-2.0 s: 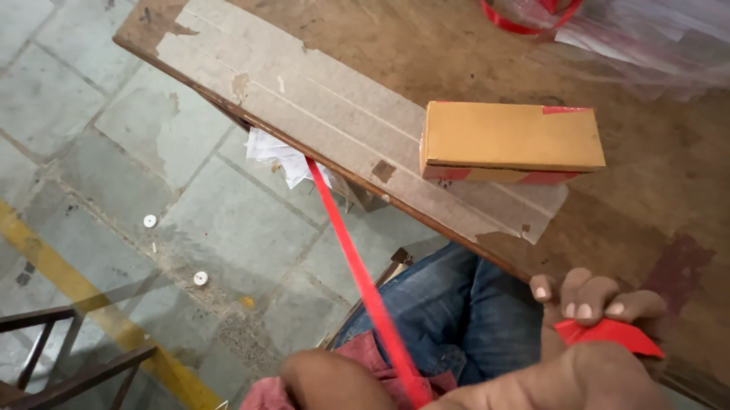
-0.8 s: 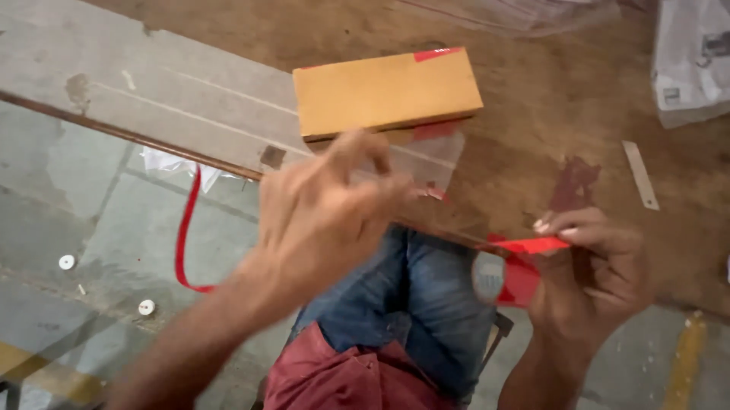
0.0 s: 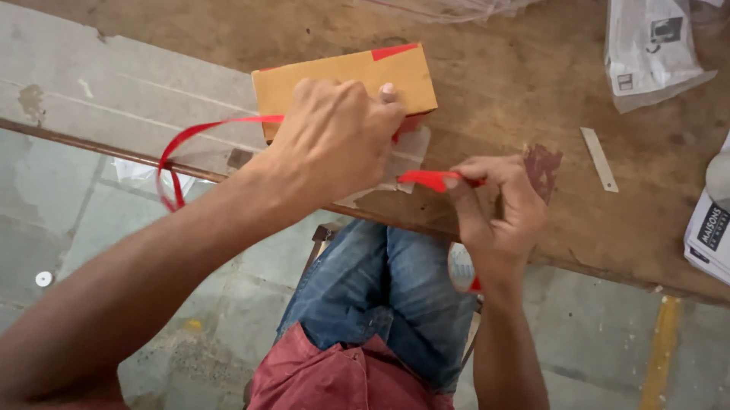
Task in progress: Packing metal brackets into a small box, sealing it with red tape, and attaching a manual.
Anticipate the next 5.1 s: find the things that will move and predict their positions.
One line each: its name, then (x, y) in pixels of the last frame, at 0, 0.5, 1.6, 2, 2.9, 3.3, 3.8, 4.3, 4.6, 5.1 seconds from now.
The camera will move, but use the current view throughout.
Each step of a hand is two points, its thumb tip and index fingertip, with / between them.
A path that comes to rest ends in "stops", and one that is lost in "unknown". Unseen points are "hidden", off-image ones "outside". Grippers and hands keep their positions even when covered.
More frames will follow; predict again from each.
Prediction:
small cardboard box: (344, 93) (335, 95) (330, 102) (329, 105) (330, 99) (326, 96) (328, 99) (325, 100) (342, 109) (342, 109)
red ribbon: (182, 137) (179, 138) (105, 59) (110, 63) (123, 101) (119, 85) (125, 102) (147, 147) (156, 138) (186, 131)
piece of red tape: (433, 179) (434, 175) (410, 138) (406, 131) (422, 123) (406, 116) (410, 117) (400, 115) (404, 122) (404, 122)
left hand: (381, 131)/(380, 118) (374, 133)/(371, 116) (366, 116)/(374, 97) (362, 124)/(369, 99) (383, 126)/(385, 118) (360, 118)/(363, 107) (362, 120)/(361, 106) (366, 116)/(352, 99) (358, 99)/(347, 73) (348, 133)/(358, 72)
right hand: (450, 175)/(468, 172) (446, 171)/(465, 169) (397, 142)/(408, 127) (392, 139)/(403, 131) (418, 120)/(456, 78) (424, 105)/(423, 84) (411, 130)/(426, 98) (411, 87)/(418, 114) (407, 114)/(411, 79) (484, 161)/(504, 124)

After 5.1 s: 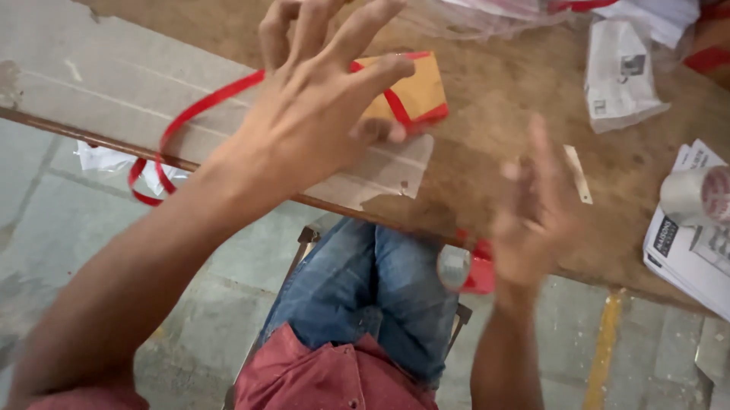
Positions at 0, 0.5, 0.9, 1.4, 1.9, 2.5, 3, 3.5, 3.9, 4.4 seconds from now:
red ribbon: (188, 114) (203, 99) (210, 104) (186, 104) (393, 61) (403, 70) (342, 70) (239, 71) (239, 71) (286, 39)
red tape roll: (470, 269) (470, 269) (470, 269) (470, 269) (470, 269) (470, 269) (470, 269) (490, 275) (494, 313) (461, 303)
left hand: (384, 131)/(405, 73) (377, 111)/(396, 61) (446, 70)/(450, 62) (440, 48)/(450, 42) (448, 50)/(450, 41) (485, 80)/(502, 69) unknown
right hand: (508, 168)/(531, 134) (519, 293)/(528, 279) (514, 294)/(523, 282) (337, 186)/(420, 144) (339, 300)/(393, 230) (438, 323)/(479, 280) (512, 291)/(544, 280) (519, 263)/(531, 244) (528, 308)/(534, 302) (499, 303)/(507, 294)

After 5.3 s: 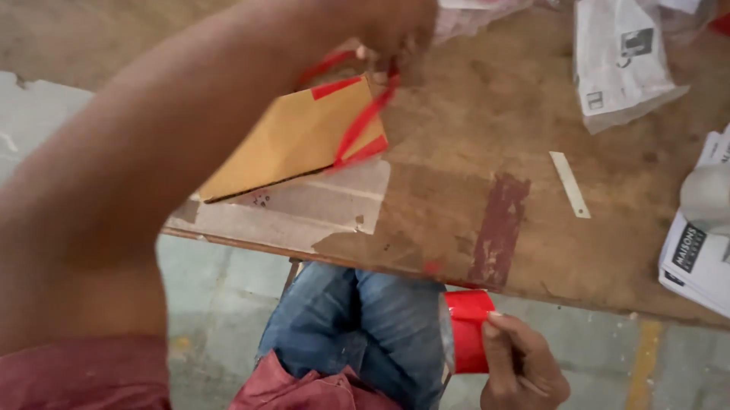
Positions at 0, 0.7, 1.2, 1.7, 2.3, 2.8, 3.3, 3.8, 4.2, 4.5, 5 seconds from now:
small cardboard box: (297, 141) (297, 141) (264, 124) (287, 173) (268, 200) (363, 138) (353, 140) stops
red ribbon: (331, 63) (60, 71) (38, 122) (67, 98) (7, 103) (38, 142) (33, 143) (45, 130) stops
red tape roll: (469, 331) (407, 265) (393, 262) (433, 284) (421, 299) (440, 304) (412, 302) (391, 277) (385, 314) (377, 296) (375, 289)
piece of red tape: (363, 154) (363, 154) (342, 135) hidden hidden hidden (267, 148) stops
left hand: (385, 67)/(391, 60) (215, 2)/outside (305, 182)/(288, 88) (310, 87)/(271, 104) (227, 225)/(291, 152) (345, 227)/(298, 87) (229, 198)/(244, 171) (261, 354)/(203, 255) (327, 339)/(318, 317) (318, 301)/(302, 276) (308, 261)/(262, 247)
right hand: (490, 327)/(498, 320) (422, 264)/(432, 254) (399, 262)/(408, 251) (446, 284)/(455, 273) (433, 306)/(440, 296) (455, 312)/(464, 302) (419, 309)/(426, 297) (395, 280)/(404, 268) (392, 300)/(416, 262) (354, 352)/(453, 252) (368, 360)/(423, 295)

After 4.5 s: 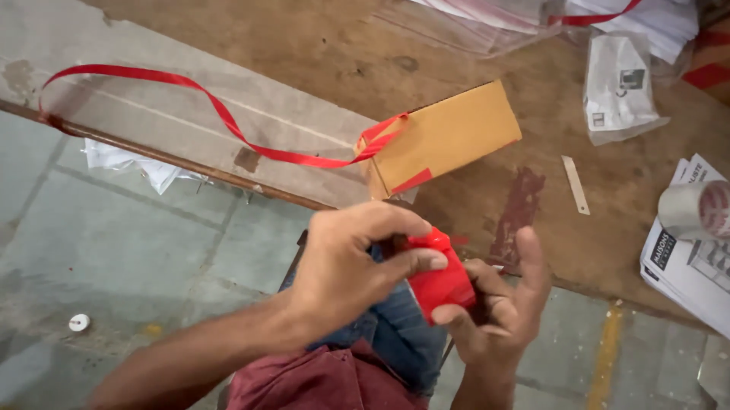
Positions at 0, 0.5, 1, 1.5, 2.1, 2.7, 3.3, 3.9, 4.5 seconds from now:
small cardboard box: (440, 137) (440, 137) (440, 137) (440, 137) (440, 137) (440, 137) (446, 134) (444, 111) (429, 102)
red tape roll: (438, 279) (442, 274) (429, 234) (414, 227) (416, 224) (417, 226) (425, 223) (439, 166) (431, 169)
left hand: (434, 257)/(422, 235) (435, 221)/(406, 201) (398, 92)/(367, 57) (381, 97)/(357, 63) (384, 95)/(355, 68) (379, 132)/(386, 95) (382, 230)/(410, 121) (398, 199)/(387, 102) (392, 166)/(370, 86)
right hand: (441, 314)/(527, 240) (442, 327)/(499, 273) (414, 245)/(449, 251) (405, 241)/(437, 250) (404, 239)/(434, 246) (402, 238)/(437, 249) (410, 232)/(444, 245) (418, 149)/(458, 129) (402, 156)/(429, 74)

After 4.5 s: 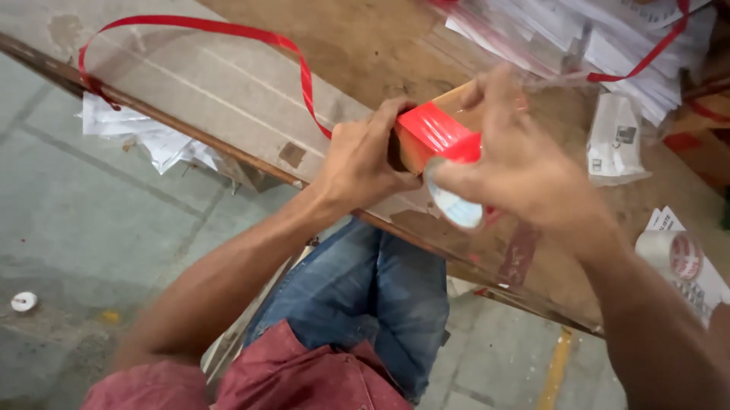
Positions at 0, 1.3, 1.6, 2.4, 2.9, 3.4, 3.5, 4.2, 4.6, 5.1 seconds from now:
small cardboard box: (456, 123) (448, 94) (434, 78) (435, 86) (415, 91) (425, 89) (426, 87) (412, 66) (422, 63) (437, 82)
red tape roll: (465, 186) (451, 161) (440, 154) (439, 177) (412, 118) (420, 114) (425, 115) (426, 165) (416, 164) (409, 141)
metal cutter blade: (574, 219) (574, 219) (574, 219) (574, 219) (574, 219) (574, 219) (574, 219) (574, 219) (574, 219) (603, 232)
left hand: (419, 177)/(411, 100) (409, 160)/(380, 50) (402, 144)/(348, 27) (400, 130)/(388, 72) (388, 161)/(333, 48) (396, 171)/(322, 52) (408, 155)/(336, 47) (388, 141)/(316, 33) (376, 137)/(397, 74) (360, 132)/(408, 109)
right hand: (440, 170)/(476, 99) (428, 147)/(429, 104) (436, 137)/(432, 52) (430, 150)/(402, 75) (393, 96)/(380, 66) (394, 104)/(378, 50) (398, 102)/(380, 49) (421, 157)/(391, 65) (403, 174)/(408, 63) (580, 256)/(613, 219)

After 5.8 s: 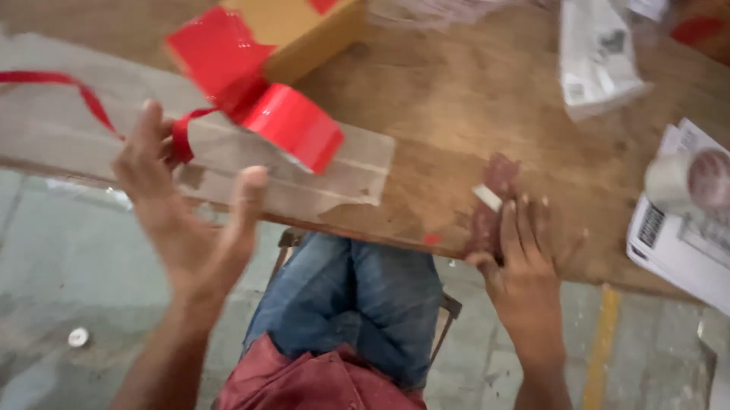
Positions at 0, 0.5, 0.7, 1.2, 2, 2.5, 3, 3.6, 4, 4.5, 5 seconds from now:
small cardboard box: (268, 40) (268, 40) (268, 40) (268, 40) (248, 22) (247, 21) (239, 18) (233, 20) (244, 17) (233, 23) (261, 84)
red tape roll: (297, 128) (297, 128) (297, 128) (291, 112) (313, 129) (311, 129) (309, 138) (313, 182) (299, 218) (279, 255) (273, 308)
metal cutter blade: (504, 210) (480, 264) (437, 220) (226, 3) (210, 49) (202, 47) (311, 75) (384, 93) (373, 103) (353, 121) (353, 121)
left hand: (256, 171)/(153, 115) (271, 143)/(163, 84) (267, 132)/(160, 76) (269, 103)/(139, 46) (260, 93)/(232, 41) (256, 95)/(219, 31) (265, 98)/(198, 19) (283, 161)/(188, 97) (289, 215)/(188, 149) (272, 245)/(181, 177) (264, 315)/(184, 273)
right hand: (470, 256)/(512, 207) (493, 258)/(488, 248) (510, 223)/(512, 215) outside (258, 41)/(257, 23) (246, 51)/(247, 43) (247, 52)/(229, 47) (403, 72)/(413, 63) (246, 72)/outside (224, 78)/(159, 27) (240, 118)/(164, 76)

